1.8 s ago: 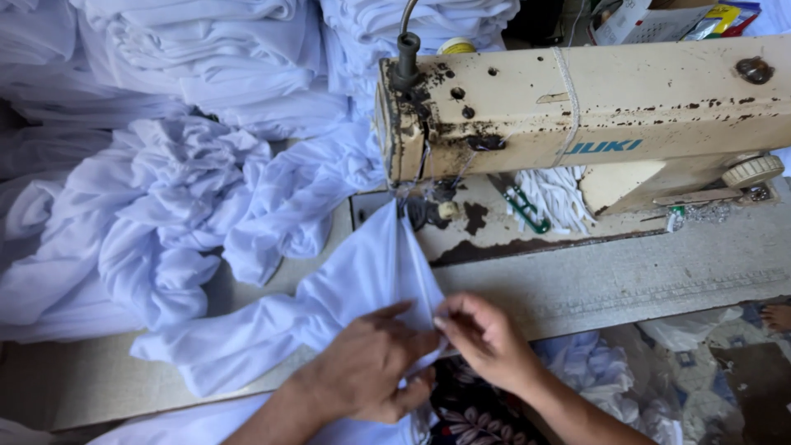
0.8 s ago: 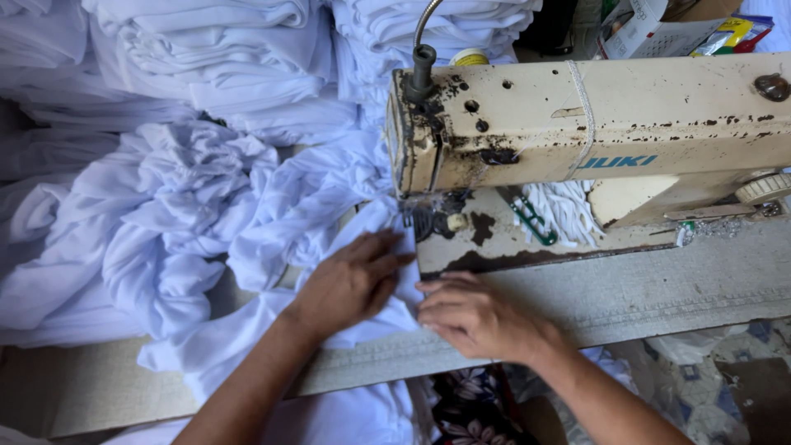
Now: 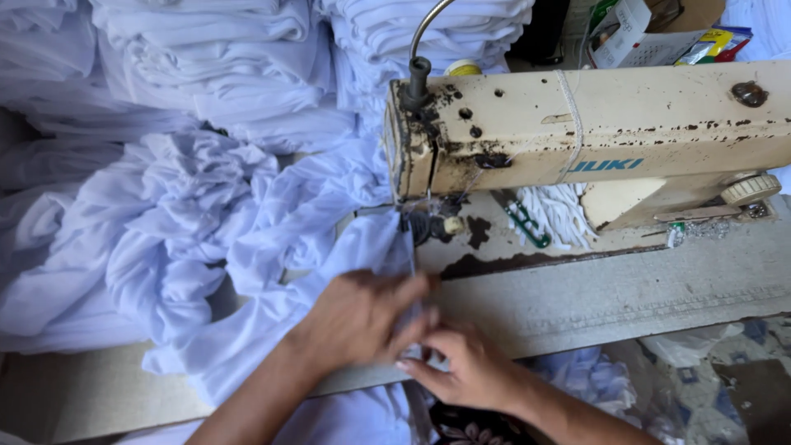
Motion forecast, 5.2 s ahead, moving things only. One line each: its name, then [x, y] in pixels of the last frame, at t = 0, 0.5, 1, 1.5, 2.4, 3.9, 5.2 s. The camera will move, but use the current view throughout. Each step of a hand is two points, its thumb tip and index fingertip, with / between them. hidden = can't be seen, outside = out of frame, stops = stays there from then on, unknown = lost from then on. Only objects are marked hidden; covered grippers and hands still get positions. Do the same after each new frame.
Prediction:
white fabric sleeve: [297, 303] [320, 312] [296, 313] [278, 303] [319, 314] [320, 302] [281, 294]
left hand: [425, 312]/[412, 297] [424, 400]/[441, 360] [400, 306]/[401, 299] [381, 263]/[392, 250] [432, 383]/[446, 348] [422, 380]/[397, 382] [384, 233]/[387, 220]
right hand: [403, 360]/[405, 357] [439, 351]/[436, 294] [422, 361]/[414, 357] [413, 277]/[405, 275] [443, 335]/[440, 329] [428, 351]/[412, 333] [433, 260]/[423, 241]

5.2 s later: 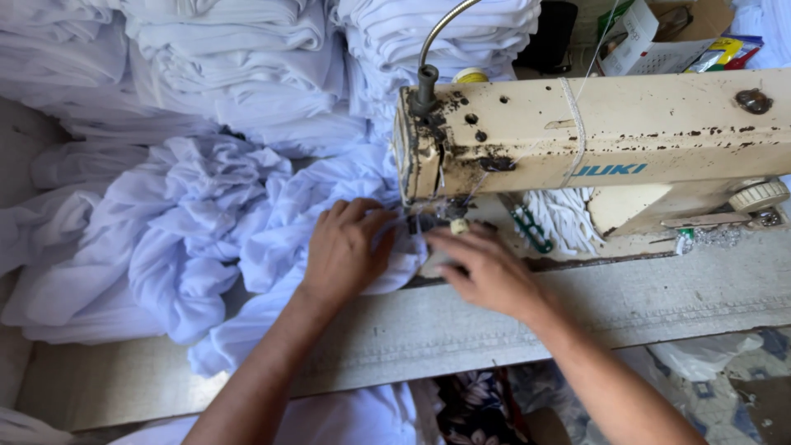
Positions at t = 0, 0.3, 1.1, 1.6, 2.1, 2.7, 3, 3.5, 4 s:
white fabric sleeve: [290, 290] [295, 287] [292, 284] [291, 285] [304, 301] [294, 259] [316, 260] stops
green thread snips: [529, 227] [527, 216] [433, 237] [520, 227] stops
left hand: [391, 235]/[394, 222] [394, 232]/[392, 228] [383, 239]/[384, 236] [384, 309]/[389, 306] [397, 298]/[410, 282] [385, 246]/[394, 229] [364, 323]/[378, 307] outside/[391, 444] outside
right hand: [439, 261]/[429, 242] [517, 216]/[522, 201] [419, 253]/[425, 243] [462, 281]/[457, 243] [427, 367]/[418, 360] [409, 287]/[393, 283] [419, 358]/[398, 326] outside/[403, 408] outside/[399, 439]

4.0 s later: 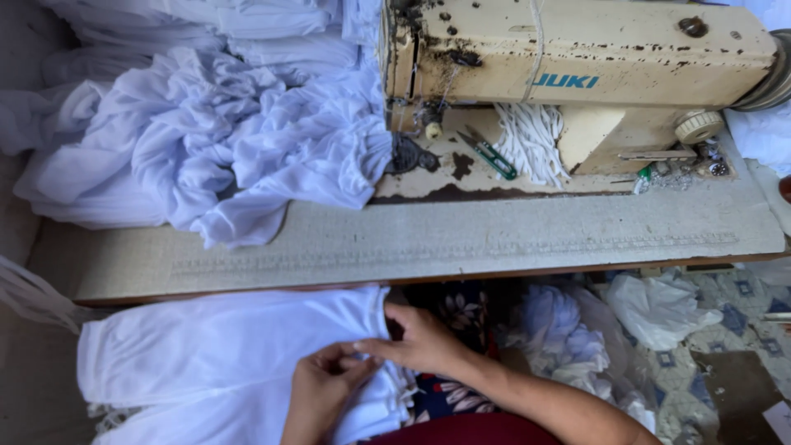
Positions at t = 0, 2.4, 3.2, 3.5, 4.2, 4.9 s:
white fabric sleeve: [235, 346] [296, 347] [330, 331] [272, 330] [401, 265] [408, 252]
left hand: [377, 365]/[370, 353] [261, 335]/[274, 315] [314, 343]/[332, 279] [346, 325]/[347, 261] [388, 201]/[389, 207] [376, 151]/[372, 142]
right hand: [360, 345]/[371, 332] [383, 327]/[361, 330] [459, 376]/[428, 351] [452, 348]/[441, 306] [443, 197]/[435, 223] [457, 163]/[462, 155]

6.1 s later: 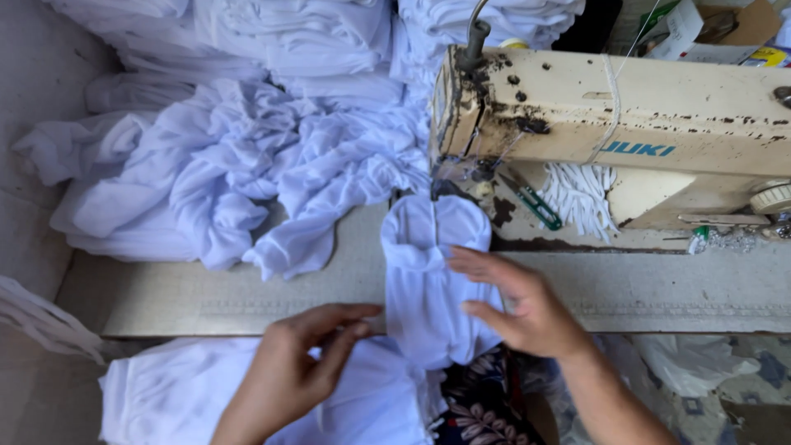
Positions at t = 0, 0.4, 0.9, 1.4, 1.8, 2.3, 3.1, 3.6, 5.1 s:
white fabric sleeve: [439, 303] [439, 303] [439, 303] [439, 303] [439, 303] [444, 300] [445, 298] [440, 293] [404, 292]
white elastic strip: hidden [404, 336] [376, 293] [414, 339] [424, 339] [430, 240] [433, 274] [432, 246] hidden
left hand: [361, 333]/[379, 317] [368, 353]/[386, 314] [267, 313]/[251, 316] [351, 300]/[358, 284] [413, 303]/[426, 274] [426, 224]/[431, 217] [427, 221]/[433, 210] [414, 212]/[426, 207] [432, 223]/[430, 210]
right hand: [465, 308]/[452, 260] [434, 327]/[431, 326] [512, 278]/[516, 268] [484, 295]/[479, 289] [417, 309]/[424, 302] [439, 226]/[437, 220] [446, 221]/[443, 216] [461, 213]/[441, 209] [519, 193]/[517, 184]

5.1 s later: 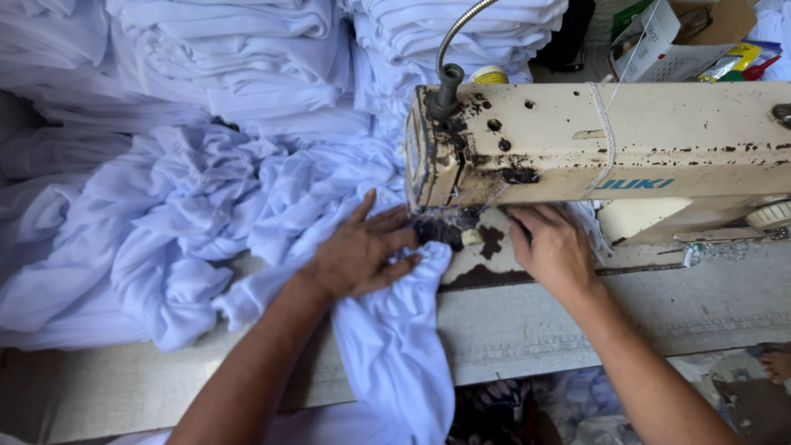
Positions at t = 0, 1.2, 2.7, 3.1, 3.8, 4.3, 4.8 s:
white fabric sleeve: [395, 340] [415, 343] [338, 341] [317, 334] [327, 313] [330, 315] [346, 329]
left hand: [420, 265]/[416, 249] [407, 341]/[377, 312] [436, 370]/[413, 355] [407, 311]/[427, 289] [367, 289]/[373, 271] [416, 307]/[414, 299] [433, 406]/[451, 370]
right hand: [509, 220]/[507, 211] [426, 294]/[431, 286] [443, 373]/[437, 369] [429, 366]/[420, 359] [411, 301]/[401, 268] [440, 363]/[437, 366] [454, 367]/[440, 355]

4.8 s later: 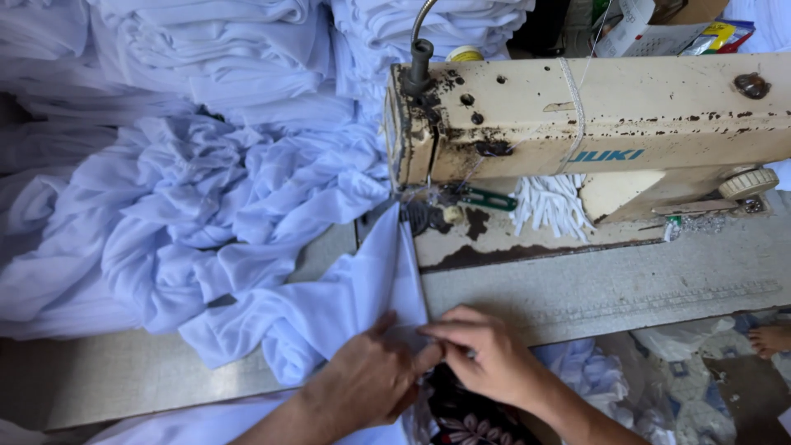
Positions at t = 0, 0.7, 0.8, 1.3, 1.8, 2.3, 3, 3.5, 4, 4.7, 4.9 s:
white fabric sleeve: [321, 303] [281, 279] [275, 280] [282, 277] [309, 301] [323, 307] [300, 307] [278, 282] [313, 293] [290, 279] [276, 271]
left hand: [419, 383]/[435, 348] [383, 261]/[397, 246] [369, 245]/[384, 239] [409, 295]/[412, 267] [415, 318]/[406, 297] [428, 387]/[447, 342] [393, 300]/[411, 278] [377, 252]/[375, 250] [437, 346]/[401, 355] [392, 271]/[406, 245] [371, 254]/[385, 238]
right hand: [438, 345]/[424, 333] [415, 282]/[407, 282] [408, 264]/[399, 264] [382, 357]/[398, 350] [437, 326]/[435, 337] [443, 334]/[436, 292] [416, 354]/[417, 350] [409, 273]/[402, 271] [426, 365]/[423, 357] [417, 317]/[413, 312] [406, 281]/[405, 282]

